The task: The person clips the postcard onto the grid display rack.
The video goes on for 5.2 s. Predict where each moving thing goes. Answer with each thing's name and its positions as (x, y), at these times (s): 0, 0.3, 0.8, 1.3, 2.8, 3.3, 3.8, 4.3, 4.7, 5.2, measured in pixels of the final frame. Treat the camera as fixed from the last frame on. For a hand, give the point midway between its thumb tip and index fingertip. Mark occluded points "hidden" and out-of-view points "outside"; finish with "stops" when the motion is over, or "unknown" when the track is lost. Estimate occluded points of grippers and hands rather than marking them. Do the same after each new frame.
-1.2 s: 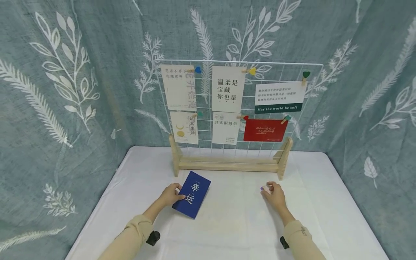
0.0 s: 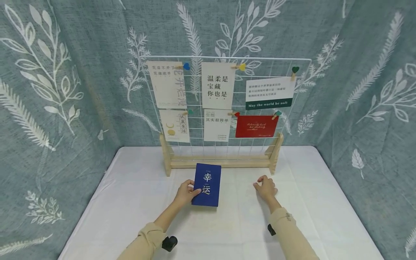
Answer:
blue postcard with white Chinese characters: (207, 185) (212, 177) (218, 178) (221, 180) (229, 170) (230, 166) (238, 160) (244, 159) (249, 155) (250, 151)
small wooden clip with pink heart: hidden hidden hidden (260, 182) (260, 175) (268, 166) (274, 151) (273, 146) stops
left hand: (191, 186) (197, 179) (202, 178) (205, 180) (213, 168) (215, 166) (222, 162) (227, 162) (231, 158) (232, 153)
right hand: (248, 181) (248, 181) (250, 180) (251, 180) (252, 172) (258, 162) (263, 150) (264, 143) stops

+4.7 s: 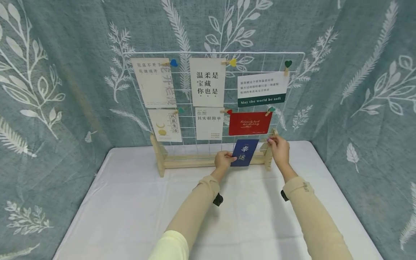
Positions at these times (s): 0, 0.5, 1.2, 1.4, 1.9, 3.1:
left hand: (226, 156) (227, 151) (228, 150) (228, 150) (226, 148) (223, 145)

